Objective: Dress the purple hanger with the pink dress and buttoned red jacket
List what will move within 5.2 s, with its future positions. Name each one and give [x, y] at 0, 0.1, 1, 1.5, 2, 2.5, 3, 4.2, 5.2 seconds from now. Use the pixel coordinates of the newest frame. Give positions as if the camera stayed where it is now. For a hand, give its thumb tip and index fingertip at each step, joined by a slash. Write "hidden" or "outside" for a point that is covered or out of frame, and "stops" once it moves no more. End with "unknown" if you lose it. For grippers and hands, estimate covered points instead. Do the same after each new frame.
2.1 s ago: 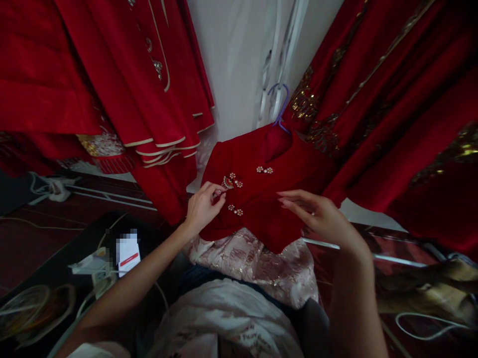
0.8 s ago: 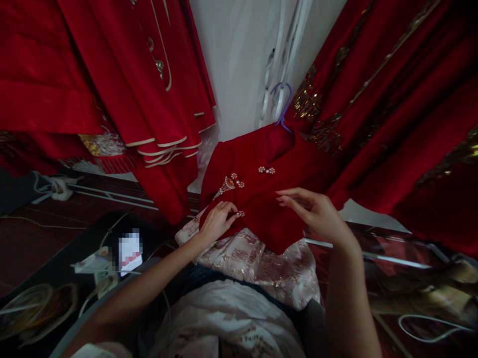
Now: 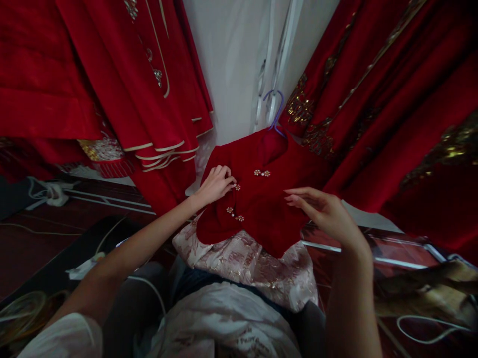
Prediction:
red buttoned jacket: [258, 192] [259, 192] [263, 192] [265, 195] [267, 194] [266, 196] [265, 196] [210, 196] [207, 204]
pink brocade dress: [250, 265] [250, 265] [250, 265] [250, 265] [250, 265] [250, 265] [250, 265] [258, 235] [253, 238]
left hand: [233, 186]/[235, 182] [234, 186]/[236, 184] [241, 182]/[243, 181] [266, 176]/[265, 172] [266, 172]/[266, 171] [267, 171]/[265, 169] [256, 169]/[257, 162] [214, 181]/[221, 175] [214, 168]/[212, 175]

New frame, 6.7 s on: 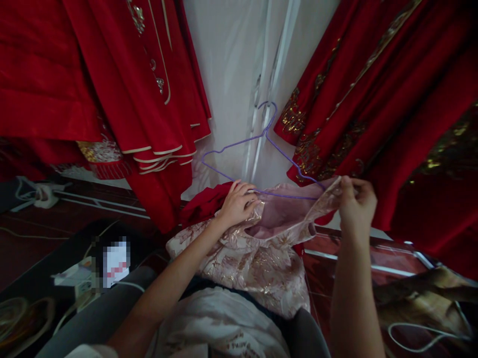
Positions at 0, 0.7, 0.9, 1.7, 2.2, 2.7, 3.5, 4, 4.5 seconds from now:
red buttoned jacket: [205, 204] [205, 204] [205, 204] [205, 204] [205, 204] [205, 204] [193, 176] [231, 181] [213, 181]
pink brocade dress: [255, 249] [250, 239] [245, 237] [246, 237] [246, 238] [247, 237] [250, 234] [256, 242] [251, 241]
left hand: [259, 202]/[257, 203] [222, 163]/[224, 166] [196, 165]/[198, 168] [199, 155]/[199, 162] [194, 160]/[196, 166] [210, 151]/[213, 163] [199, 135]/[195, 136] [255, 168]/[255, 170] [226, 192]/[224, 193]
right hand: [343, 178]/[344, 181] [312, 161]/[315, 169] [313, 159]/[316, 168] [316, 159]/[318, 167] [314, 160]/[316, 168] [305, 163]/[306, 172] [305, 162]/[308, 172] [305, 165]/[306, 174] [283, 157]/[280, 167]

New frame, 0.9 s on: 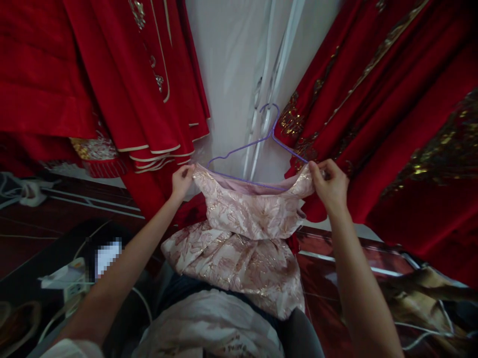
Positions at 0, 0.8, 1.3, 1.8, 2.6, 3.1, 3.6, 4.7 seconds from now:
red buttoned jacket: [194, 211] [194, 211] [194, 211] [194, 211] [195, 178] [242, 185] [215, 184] [224, 188]
pink brocade dress: [243, 239] [244, 239] [244, 241] [245, 240] [248, 237] [254, 244] [249, 243] [240, 266]
left hand: [195, 166]/[196, 168] [198, 155]/[198, 163] [193, 161]/[194, 166] [209, 152]/[212, 163] [199, 136]/[194, 136] [254, 171]/[255, 172] [225, 194]/[223, 195] [238, 158]/[241, 149]
right hand: [312, 164]/[314, 172] [314, 163]/[316, 171] [313, 164]/[314, 171] [303, 167]/[304, 175] [304, 165]/[306, 175] [303, 169]/[304, 178] [282, 160]/[279, 170] [295, 154]/[294, 147]

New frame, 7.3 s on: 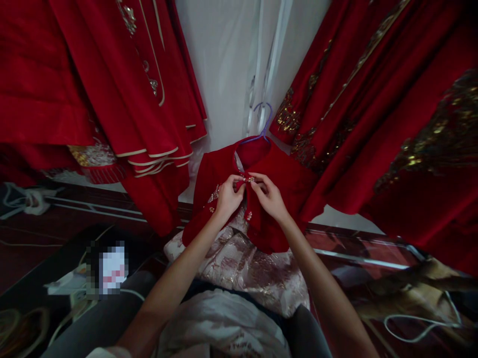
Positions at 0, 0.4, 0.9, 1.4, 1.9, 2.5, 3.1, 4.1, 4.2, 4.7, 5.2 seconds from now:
left hand: [244, 185]/[245, 180] [250, 184]/[250, 183] [252, 185]/[252, 186] [253, 188]/[256, 184] [252, 188]/[256, 182] [242, 207]/[244, 203] [229, 221]/[220, 206] [222, 195]/[219, 187] [223, 193]/[220, 188] [227, 192]/[226, 186] [227, 190]/[226, 188]
right hand: [253, 185]/[250, 174] [255, 180]/[249, 172] [256, 182]/[251, 171] [255, 185]/[262, 166] [252, 206]/[259, 178] [249, 211]/[254, 199] [262, 196]/[267, 186] [244, 200]/[242, 196] [242, 198]/[241, 194] [231, 188]/[229, 184] [231, 186]/[229, 184]

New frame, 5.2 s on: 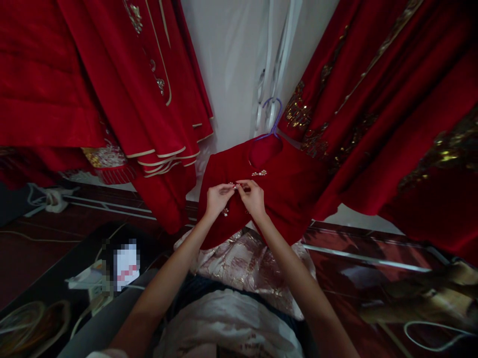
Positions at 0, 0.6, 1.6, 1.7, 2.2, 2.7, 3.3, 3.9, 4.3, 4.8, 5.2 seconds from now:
left hand: [235, 189]/[234, 187] [233, 213]/[232, 208] [228, 219]/[229, 216] [228, 220]/[229, 216] [230, 219]/[230, 217] [228, 218]/[229, 217] [226, 225]/[228, 223] [232, 220]/[232, 218] [233, 220]/[233, 220] [232, 190]/[234, 189] [232, 190]/[233, 189]
right hand: [240, 185]/[237, 183] [258, 217]/[258, 214] [234, 223]/[236, 214] [233, 222]/[233, 213] [233, 214]/[234, 213] [234, 215]/[233, 214] [248, 235]/[243, 231] [238, 221]/[238, 218] [236, 219]/[238, 218] [246, 223]/[248, 221] [246, 222]/[248, 220]

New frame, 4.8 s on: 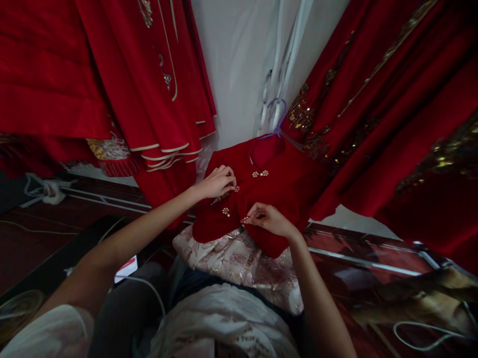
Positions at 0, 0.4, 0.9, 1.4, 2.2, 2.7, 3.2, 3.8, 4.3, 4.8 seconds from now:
red buttoned jacket: [256, 194] [256, 194] [257, 195] [260, 197] [263, 195] [264, 160] [239, 181] [210, 204] stops
pink brocade dress: [243, 264] [243, 264] [243, 264] [243, 264] [243, 264] [243, 264] [256, 236] [256, 235] [257, 236] [254, 241]
left hand: [234, 188]/[235, 187] [234, 188]/[234, 187] [239, 185]/[239, 185] [265, 175]/[264, 174] [243, 171]/[244, 152] [212, 150]/[215, 147] unknown
right hand: [246, 220]/[249, 219] [246, 219]/[248, 218] [247, 219]/[248, 218] [259, 228]/[259, 223] [250, 169]/[264, 161] [307, 159]/[313, 158] [314, 161]/[317, 177] [325, 165]/[312, 184] [329, 166]/[327, 167] [322, 203]/[321, 203]

